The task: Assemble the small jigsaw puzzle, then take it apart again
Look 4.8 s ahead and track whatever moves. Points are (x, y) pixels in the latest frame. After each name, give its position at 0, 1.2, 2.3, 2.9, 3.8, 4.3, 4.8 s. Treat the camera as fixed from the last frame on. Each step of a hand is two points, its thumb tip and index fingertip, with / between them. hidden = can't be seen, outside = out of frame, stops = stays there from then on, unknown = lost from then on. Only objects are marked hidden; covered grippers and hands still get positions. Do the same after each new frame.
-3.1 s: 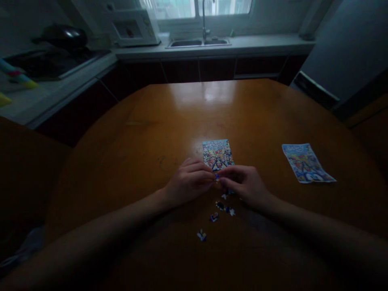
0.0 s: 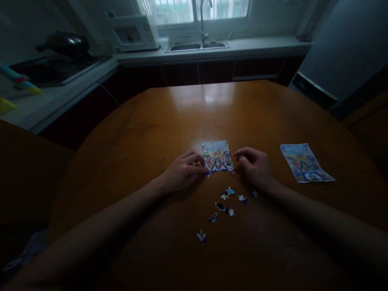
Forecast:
right hand: (240, 157)/(235, 158) (240, 158)/(234, 157) (239, 158)/(233, 158) (238, 157)/(233, 158) (235, 158)/(231, 159) (246, 196)/(246, 200) (247, 200)/(242, 201)

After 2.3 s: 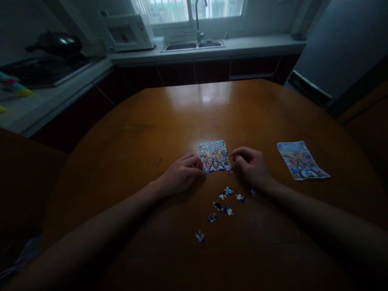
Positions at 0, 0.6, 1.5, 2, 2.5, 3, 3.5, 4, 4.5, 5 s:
navy puzzle piece with white tab: (241, 198) (241, 198) (241, 198) (239, 197) (240, 197) (233, 173) (227, 168) (223, 170) (210, 174) (210, 175)
right hand: (236, 157)/(231, 157) (236, 157)/(230, 157) (232, 157)/(228, 158) (244, 195)/(244, 199) (245, 199)/(240, 200) (232, 175)/(225, 173) (227, 170)/(226, 166) (224, 173)/(225, 170) (215, 176)/(214, 176) (214, 176)/(214, 176)

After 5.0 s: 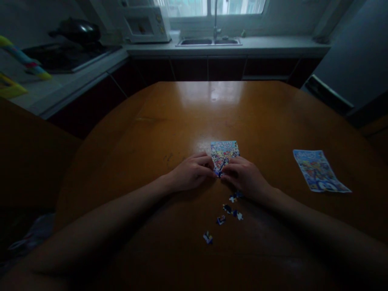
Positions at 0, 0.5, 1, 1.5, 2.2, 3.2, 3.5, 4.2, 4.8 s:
light blue puzzle piece: (238, 195) (238, 195) (238, 195) (238, 195) (238, 195) (238, 191) (233, 163) (228, 172) (227, 173)
left hand: (210, 173)/(218, 179) (212, 175)/(221, 178) (210, 173)/(221, 175) (207, 169)/(217, 172) (211, 172)/(222, 173) stops
right hand: (223, 176)/(223, 176) (223, 178)/(224, 176) (231, 172)/(225, 175) (230, 173)/(224, 177) (246, 155)/(237, 157) (240, 184)/(238, 188) (234, 164)/(231, 161) (233, 172)/(228, 173) (232, 174)/(229, 175)

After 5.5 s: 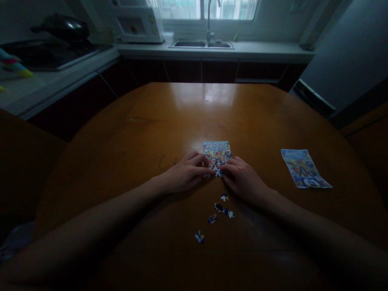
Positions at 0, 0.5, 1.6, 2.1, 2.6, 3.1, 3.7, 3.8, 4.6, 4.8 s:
white and navy puzzle piece: (229, 213) (229, 213) (229, 213) (229, 213) (229, 213) (229, 213) (230, 210) (231, 210) (233, 165) (228, 170)
left hand: (204, 175)/(216, 175) (208, 179)/(218, 174) stops
right hand: (224, 174)/(222, 178) (226, 174)/(223, 178) (253, 172)/(246, 172) (254, 195)/(248, 194) (228, 204)/(221, 206) (238, 197)/(232, 200) (238, 211)/(229, 211) (240, 212)/(230, 214) (231, 165)/(230, 162) (230, 171)/(227, 170)

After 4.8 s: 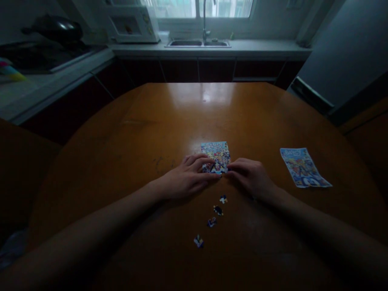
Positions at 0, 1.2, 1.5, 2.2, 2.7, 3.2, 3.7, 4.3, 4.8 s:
left hand: (207, 183)/(219, 177) (208, 183)/(219, 178) (207, 183)/(220, 177) (208, 183)/(220, 177) (207, 182)/(220, 170) (201, 171)/(209, 173) (204, 179)/(217, 176) stops
right hand: (229, 172)/(226, 171) (226, 176)/(226, 179) (226, 176)/(226, 181) (232, 175)/(225, 180) (233, 170)/(226, 173) (234, 171)/(227, 175) (232, 171)/(226, 176) stops

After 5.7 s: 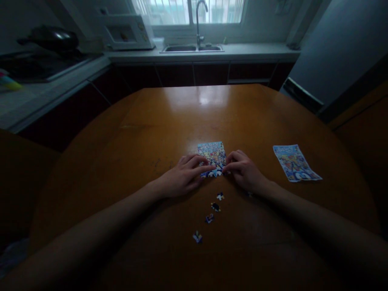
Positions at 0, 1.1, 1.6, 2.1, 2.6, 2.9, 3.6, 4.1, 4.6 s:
purple, white and yellow puzzle piece: (197, 237) (197, 237) (197, 237) (197, 237) (198, 240) (202, 219) (209, 178) (204, 179) (203, 181)
left hand: (200, 178)/(216, 168) (200, 172)/(212, 168) (198, 172)/(205, 177) (200, 175)/(207, 176) (200, 174)/(209, 174) (199, 172)/(208, 173) (208, 184)/(208, 178) (202, 181)/(200, 179) (203, 185)/(202, 181)
right hand: (230, 169)/(223, 175) (229, 170)/(224, 175) (229, 169)/(224, 175) (204, 230)/(200, 224) (200, 241)/(200, 235) (201, 242)/(203, 243) (212, 181)/(214, 182) (218, 177)/(216, 182) (211, 187)/(206, 185)

